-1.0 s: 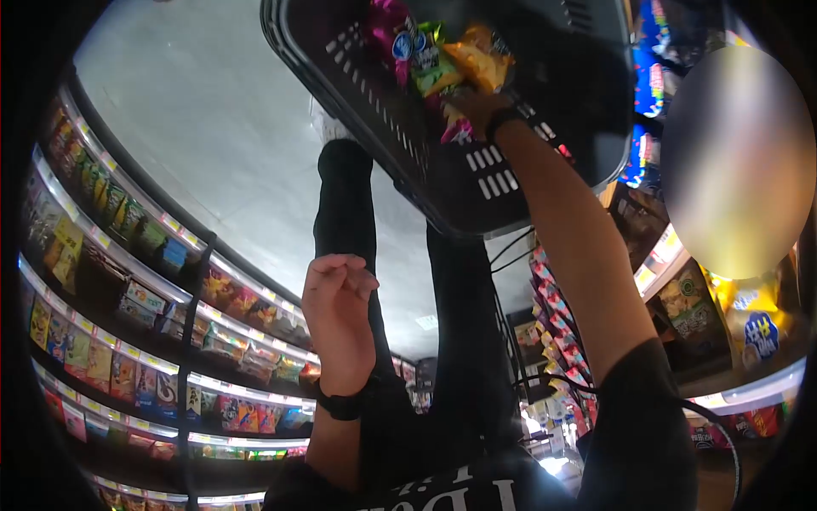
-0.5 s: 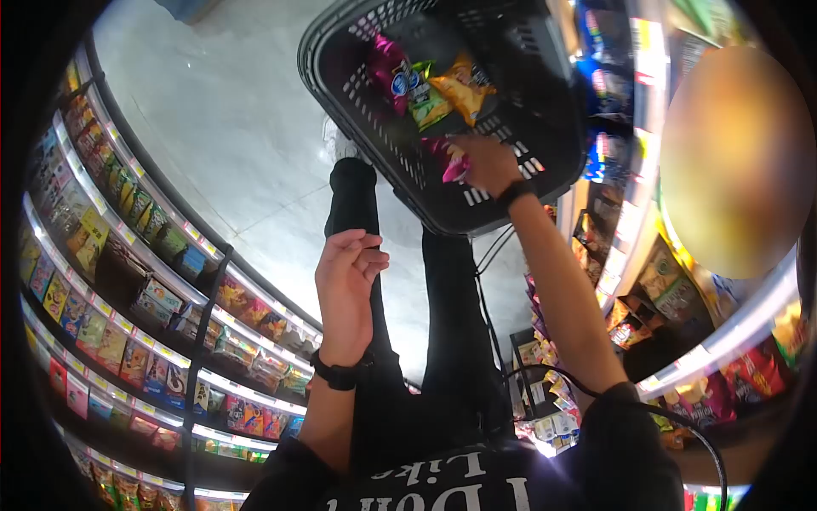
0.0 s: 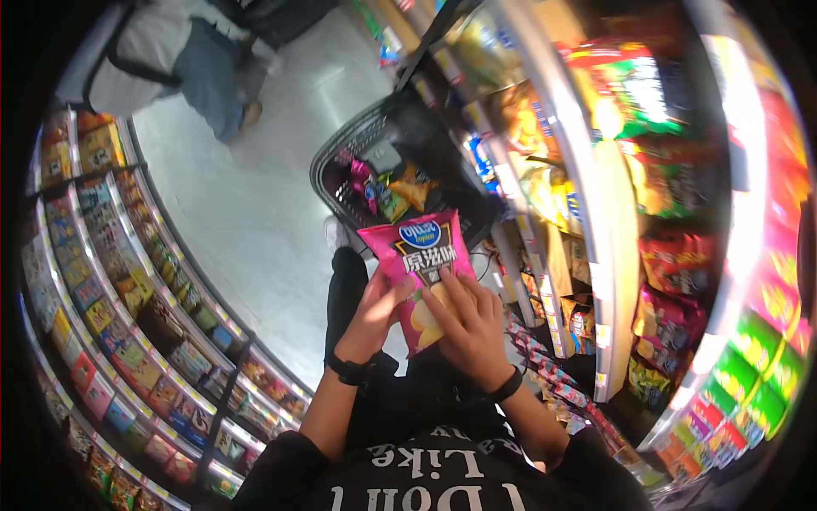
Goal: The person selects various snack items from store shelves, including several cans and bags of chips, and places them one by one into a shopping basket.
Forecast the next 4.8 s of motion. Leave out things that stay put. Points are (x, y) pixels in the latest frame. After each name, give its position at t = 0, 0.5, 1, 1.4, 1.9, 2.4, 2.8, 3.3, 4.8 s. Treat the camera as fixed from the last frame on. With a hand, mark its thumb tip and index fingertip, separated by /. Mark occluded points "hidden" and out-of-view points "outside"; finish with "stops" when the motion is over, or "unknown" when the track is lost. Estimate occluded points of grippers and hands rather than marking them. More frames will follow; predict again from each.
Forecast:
pink Copico chip bag: (420, 272) (530, 487) outside outside outside (625, 479) (661, 420) (651, 404) hidden
left hand: (408, 277)/(411, 253) (461, 402)/(476, 372) (531, 493)/(540, 472) outside/(554, 494) outside/(568, 494) (595, 439)/(608, 418) (630, 408)/(641, 389) (551, 407)/(554, 394) (371, 188)/(369, 201)
right hand: (448, 323)/(426, 289) (488, 461)/(543, 416) outside/(568, 477) outside/(566, 491) (546, 506)/(573, 479) (594, 433)/(614, 420) (632, 374)/(639, 367) (630, 369)/(642, 365) (514, 413)/(511, 417)

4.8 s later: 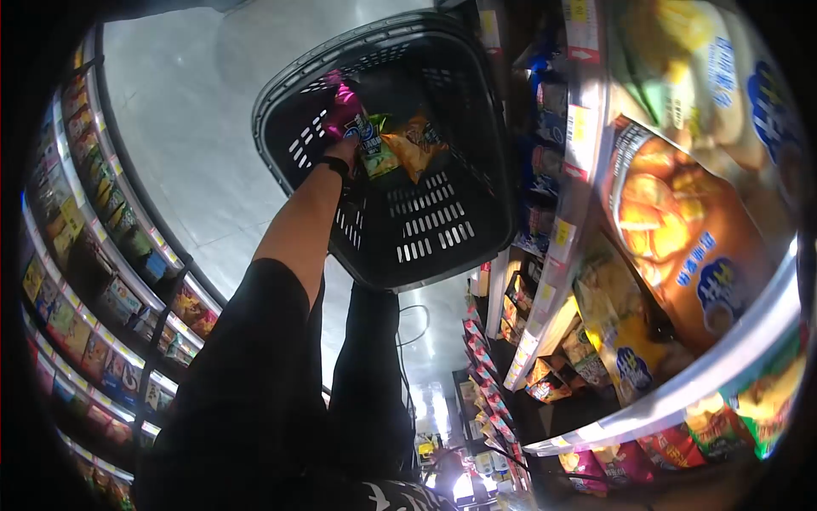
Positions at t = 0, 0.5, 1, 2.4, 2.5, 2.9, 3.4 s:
pink Copico chip bag: (343, 112) (353, 124) (496, 473) outside outside (589, 489) (588, 457)
left hand: (356, 132)/(349, 145) (352, 144)/(347, 141) (397, 462)/(409, 451) outside outside (567, 480)/(591, 472) (537, 505)/(549, 483)
right hand: (443, 454)/(439, 453) (429, 457)/(424, 455) (490, 491)/(498, 485) outside outside (582, 484)/(589, 473) (564, 458)/(578, 449)

